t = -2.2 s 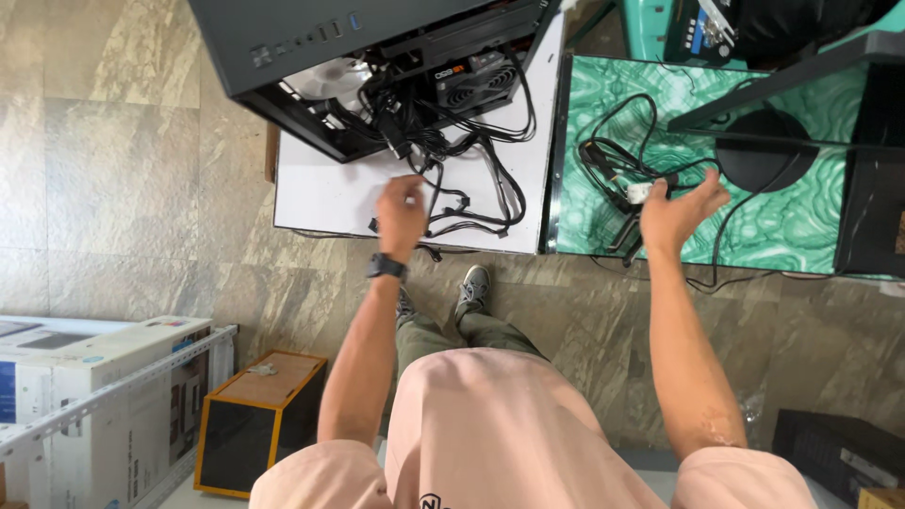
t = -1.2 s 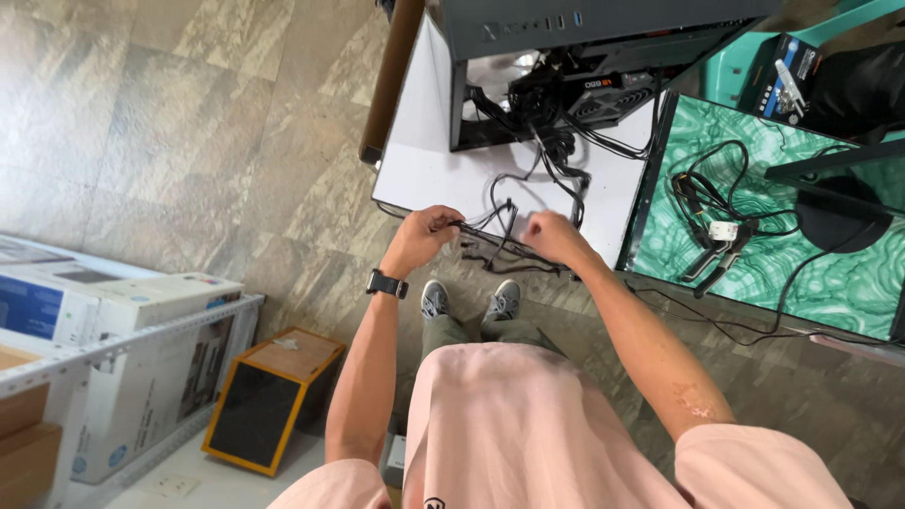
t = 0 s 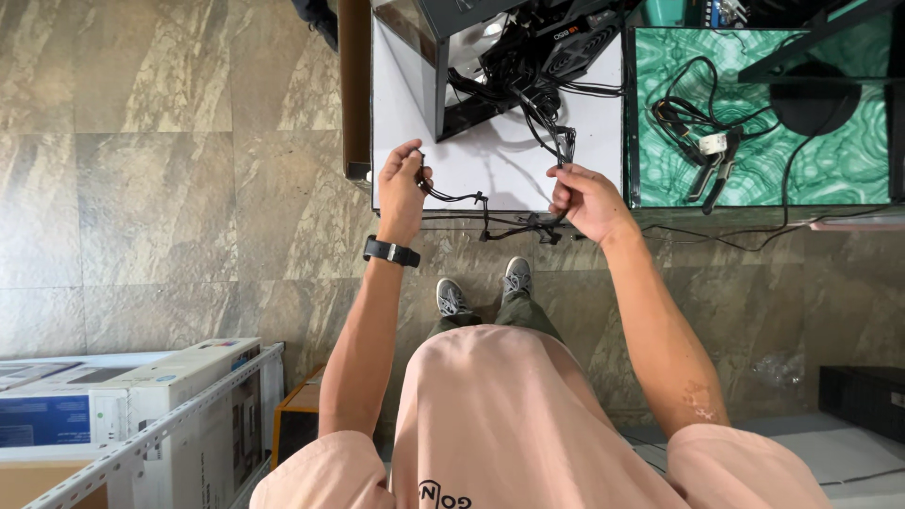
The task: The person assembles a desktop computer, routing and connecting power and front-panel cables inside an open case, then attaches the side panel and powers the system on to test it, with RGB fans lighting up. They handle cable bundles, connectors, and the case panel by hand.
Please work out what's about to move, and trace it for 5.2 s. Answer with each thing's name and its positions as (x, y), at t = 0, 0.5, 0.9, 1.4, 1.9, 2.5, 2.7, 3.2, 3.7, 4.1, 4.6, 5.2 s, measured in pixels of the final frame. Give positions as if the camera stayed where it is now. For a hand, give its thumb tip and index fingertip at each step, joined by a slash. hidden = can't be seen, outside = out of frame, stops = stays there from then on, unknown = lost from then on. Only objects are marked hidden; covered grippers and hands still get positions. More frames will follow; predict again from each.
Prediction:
black SATA power cable: (523, 219) (574, 177) (560, 171) (547, 187) (603, 134) (664, 148) (693, 137) (694, 119) (642, 148) (642, 147) (653, 119) (728, 48)
black Molex power cable: (540, 139) (540, 139) (540, 139) (540, 139) (540, 139) (540, 139) (540, 139) (540, 139) (540, 139) (600, 152) (558, 155) (528, 160)
left hand: (418, 145)/(423, 132) (502, 217)/(522, 177) (525, 187)/(530, 172) (482, 143)/(489, 142) (517, 184)/(541, 182) (582, 174)/(598, 152) (593, 164)/(607, 150) (597, 139)/(603, 127) (504, 145)/(493, 146) (520, 174)/(501, 154) (517, 167)/(507, 156) (646, 129)/(642, 135)
right hand: (556, 166)/(547, 170) (595, 129)/(579, 132) (596, 123)/(553, 140) (568, 189)/(538, 171) (636, 121)/(632, 102) (701, 130)/(705, 111) (757, 126)/(773, 106) (763, 104)/(776, 84) (673, 111)/(682, 92) (690, 113)/(713, 89) (742, 76)/(732, 88) (822, 43)/(798, 52)

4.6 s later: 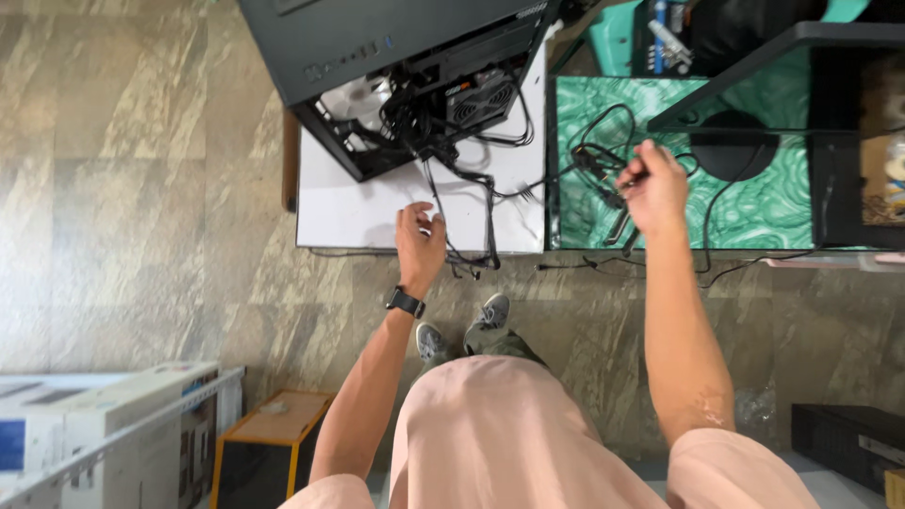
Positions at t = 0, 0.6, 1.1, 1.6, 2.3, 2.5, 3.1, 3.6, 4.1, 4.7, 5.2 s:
black SATA power cable: (566, 170) (636, 103) (644, 83) (632, 68) (583, 98) (586, 96) (562, 96) stops
flat black power cable: (489, 219) (489, 219) (489, 219) (489, 219) (489, 219) (489, 219) (489, 219) (489, 219) (499, 191) (581, 145) (615, 110)
left hand: (438, 212)/(430, 201) (565, 178)/(564, 183) (603, 118)/(602, 104) (583, 142)/(593, 122) (589, 101)/(600, 114) (580, 96)/(598, 98) (544, 145)/(554, 146) (458, 217)/(469, 208) (497, 226)/(484, 210) (510, 145)/(520, 151) (565, 196)/(574, 187)
right hand: (647, 131)/(640, 142) (716, 104)/(697, 110) (691, 90)/(645, 85) (669, 59)/(631, 67) (609, 110)/(593, 114) (595, 145)/(586, 147) (594, 153)/(620, 127) (502, 221)/(491, 194) (535, 152)/(531, 138) (560, 180)/(551, 197) (577, 114)/(555, 122)

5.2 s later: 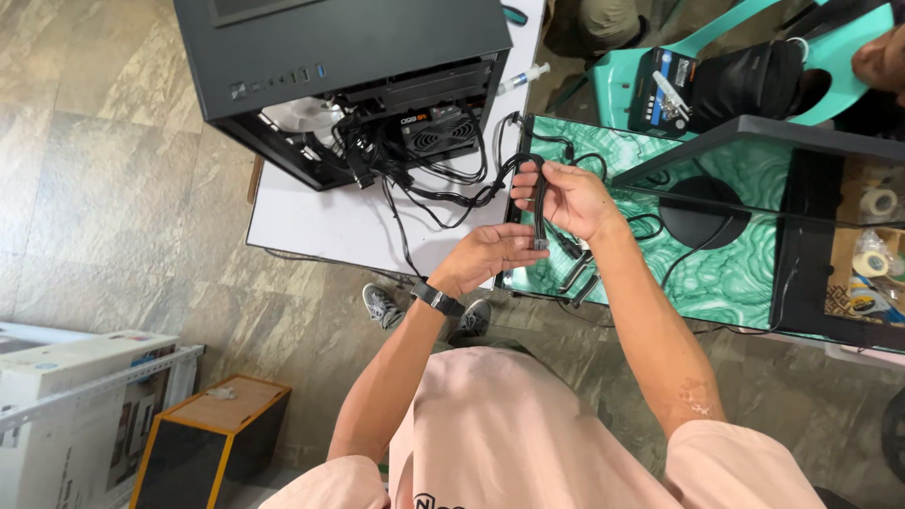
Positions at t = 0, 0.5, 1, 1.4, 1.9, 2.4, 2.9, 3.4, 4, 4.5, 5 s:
flat black power cable: (537, 184) (526, 190) (516, 193) (515, 242) stops
black Molex power cable: (404, 243) (404, 243) (398, 253) (453, 226) (502, 214) (516, 201) (501, 202) (505, 213) (468, 223) (411, 211) (389, 211)
left hand: (521, 242)/(534, 233) (492, 239)/(498, 232) (415, 238)/(400, 233) (440, 197)/(448, 205) (482, 228)/(495, 226) (505, 229)/(509, 212) (465, 171)/(475, 159) (476, 209)/(484, 196) (460, 218)/(476, 219) (413, 204)/(427, 211) (391, 216)/(392, 189)
right hand: (545, 162)/(524, 166) (529, 189)/(522, 194) (517, 194)/(537, 175) (464, 252)/(452, 259) (534, 180)/(516, 174) (556, 150)/(549, 146) (537, 180)/(512, 196) (560, 181)/(541, 180) (525, 187)/(531, 156) (432, 220)/(430, 208) (426, 201)/(422, 208)

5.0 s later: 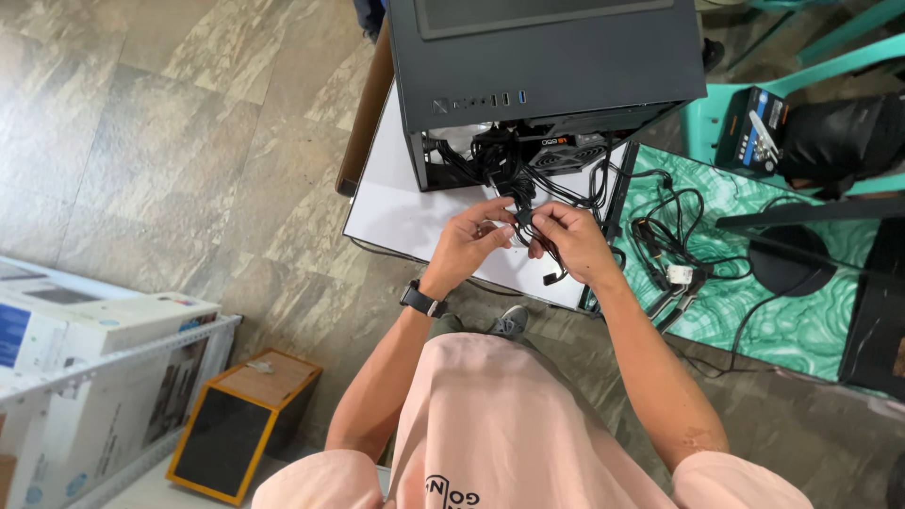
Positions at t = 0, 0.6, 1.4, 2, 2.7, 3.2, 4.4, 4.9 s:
black Molex power cable: (534, 233) (532, 237) (545, 227) (547, 212) (543, 200) (522, 203) stops
left hand: (507, 230)/(509, 203) (508, 229)/(513, 224) (505, 206)/(506, 167) (512, 197)/(508, 171) (521, 196)/(529, 169) (485, 172)/(486, 159) (487, 184)/(488, 178) (489, 185)/(490, 179)
right hand: (536, 217)/(530, 224) (535, 233)/(528, 232) (555, 227)/(550, 218) (541, 210)/(544, 195) (544, 189)/(549, 173) (523, 209)/(526, 190) (527, 204)/(529, 181) (526, 206)/(529, 195)

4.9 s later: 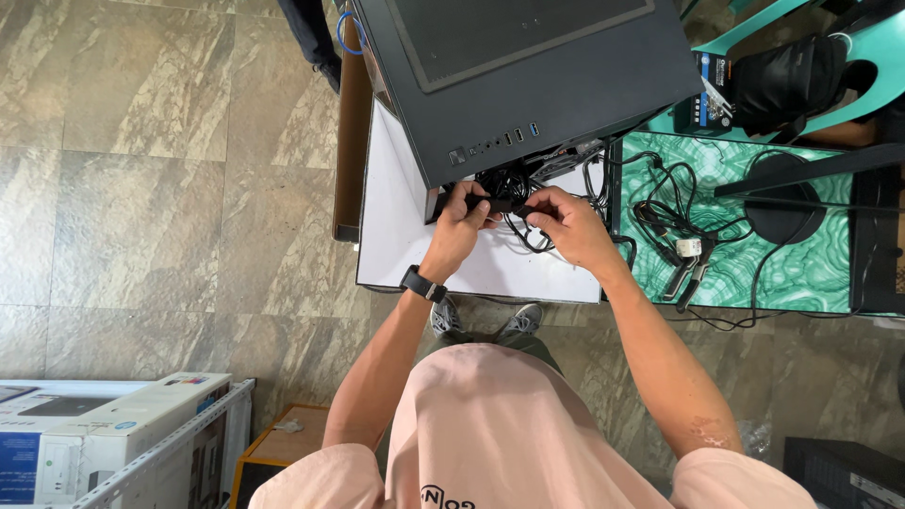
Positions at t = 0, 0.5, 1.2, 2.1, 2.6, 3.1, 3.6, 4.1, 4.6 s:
black Molex power cable: (525, 216) (526, 216) (525, 215) (533, 218) (536, 223) (540, 231) (532, 227) (537, 230) (555, 248)
black fan power connector: (496, 205) (500, 208) (500, 205) (505, 201) (509, 204) (511, 207) (508, 204) (511, 203) (514, 200)
left hand: (486, 203)/(486, 197) (489, 206)/(492, 196) (500, 206)/(495, 198) (516, 210)/(512, 205) (504, 214)/(499, 202) (479, 241)/(480, 236) (470, 231)/(455, 201) (453, 215)/(446, 207) (499, 238)/(496, 228)
right hand: (529, 217)/(529, 206) (528, 212)/(531, 205) (526, 208)/(525, 201) (529, 207)/(532, 208) (545, 210)/(537, 219) (551, 240)/(547, 219) (526, 232)/(531, 208) (545, 232)/(545, 236) (574, 265)/(572, 252)

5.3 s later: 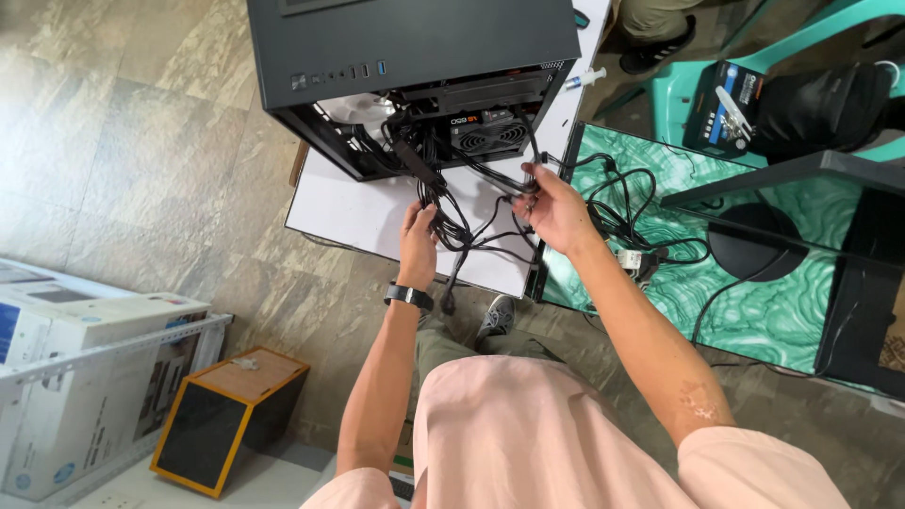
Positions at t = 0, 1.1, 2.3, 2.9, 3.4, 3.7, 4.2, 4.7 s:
thin black front-panel cable bundle: (518, 184) (486, 180) (446, 143) (470, 141) (480, 143) (483, 137) (489, 144) (490, 146)
left hand: (432, 200)/(433, 190) (447, 179)/(432, 170) (432, 185)/(430, 161) (465, 170)/(464, 134) (470, 185)/(477, 153) (474, 168)/(471, 147) (426, 188)/(414, 155) (415, 189)/(404, 152)
right hand: (533, 164)/(523, 161) (486, 173)/(491, 186) (472, 129)/(477, 117) (485, 145)/(501, 122) (512, 133)/(512, 129) (513, 149)/(508, 122) (517, 148)/(512, 124) (526, 134)/(517, 119)

